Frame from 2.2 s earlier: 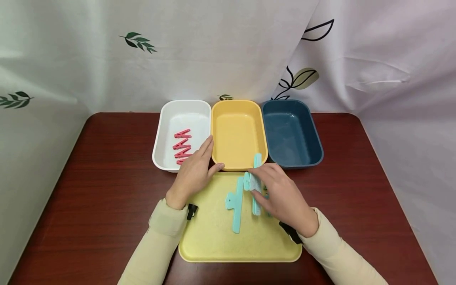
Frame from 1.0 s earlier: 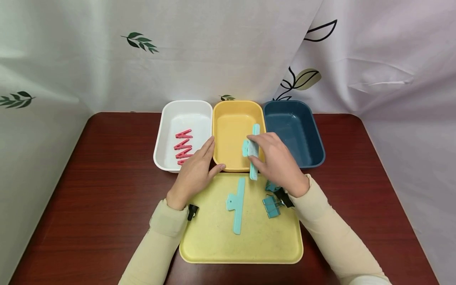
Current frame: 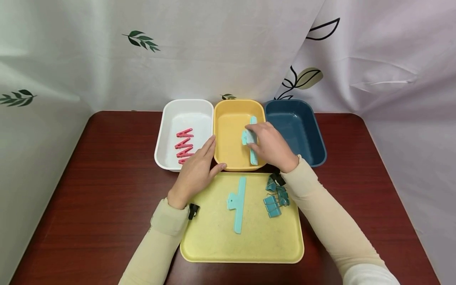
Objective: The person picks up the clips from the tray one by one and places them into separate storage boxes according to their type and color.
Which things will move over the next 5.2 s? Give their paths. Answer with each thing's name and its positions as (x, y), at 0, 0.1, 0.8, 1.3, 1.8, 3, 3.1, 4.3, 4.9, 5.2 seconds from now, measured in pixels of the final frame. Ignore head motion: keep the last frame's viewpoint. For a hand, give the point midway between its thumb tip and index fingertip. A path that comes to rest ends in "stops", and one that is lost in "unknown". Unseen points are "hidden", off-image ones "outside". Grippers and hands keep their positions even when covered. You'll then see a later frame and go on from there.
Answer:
right hand: (243, 136) (243, 136) (240, 141) (239, 143) (240, 145) (242, 142) (242, 142) (231, 179) (226, 195) (225, 202)

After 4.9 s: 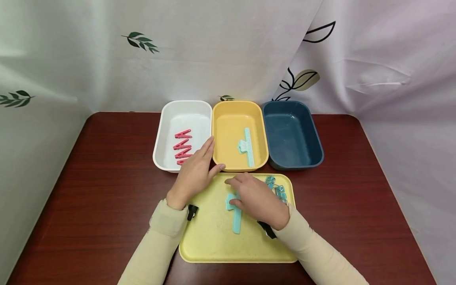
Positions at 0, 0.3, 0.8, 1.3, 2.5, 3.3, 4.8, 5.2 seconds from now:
mint green bag clip: (237, 204) (237, 204) (237, 204) (237, 205) (238, 204) (243, 200) (243, 161) (242, 153)
right hand: (225, 195) (223, 202) (221, 205) (222, 206) (225, 202) (235, 199) (242, 162) (240, 152)

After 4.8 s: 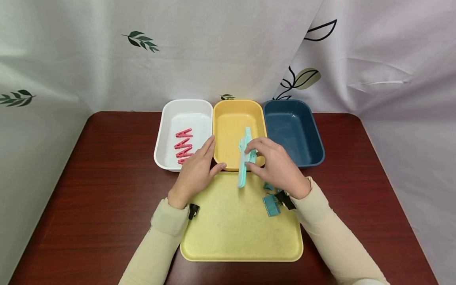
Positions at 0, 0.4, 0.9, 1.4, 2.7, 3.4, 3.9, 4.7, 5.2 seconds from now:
mint green bag clip: (244, 160) (242, 152) (240, 147) (238, 145) (230, 145) stops
right hand: (243, 161) (241, 151) (237, 144) (236, 143) (227, 142) (225, 145) (225, 146) (228, 145) (236, 143)

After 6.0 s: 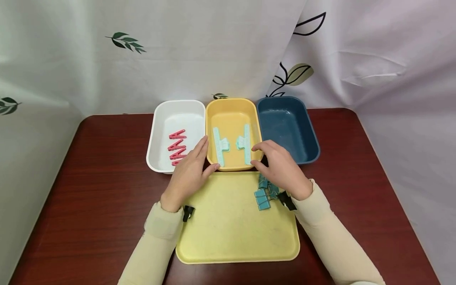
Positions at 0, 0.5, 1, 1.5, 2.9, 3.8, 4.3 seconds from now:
large teal binder clip: (262, 199) (262, 199) (262, 199) (262, 199) (262, 205) (273, 219) (273, 220)
left hand: (210, 153) (210, 151) (223, 146) (247, 147) unknown
right hand: (249, 158) (264, 169) (270, 184) (270, 198) (268, 207) (277, 214) (277, 214)

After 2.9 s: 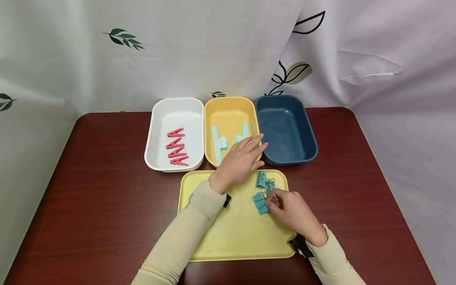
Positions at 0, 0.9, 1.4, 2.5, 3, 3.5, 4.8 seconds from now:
large teal binder clip: (261, 203) (272, 217) (272, 218) (270, 214) (269, 212) (269, 211) (284, 200)
right hand: (266, 206) (275, 212) (276, 212) (273, 214) (269, 209) (265, 214) (280, 205)

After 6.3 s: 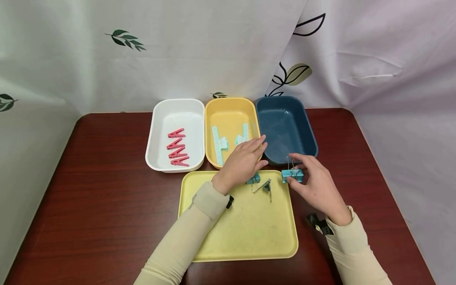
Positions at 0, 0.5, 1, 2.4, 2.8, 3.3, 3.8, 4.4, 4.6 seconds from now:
large teal binder clip: (292, 175) (293, 164) (291, 155) (281, 151) (277, 152) (274, 153) stops
right hand: (288, 169) (291, 156) (291, 145) (280, 141) (278, 144) (278, 148) (278, 151) (278, 149) (280, 147)

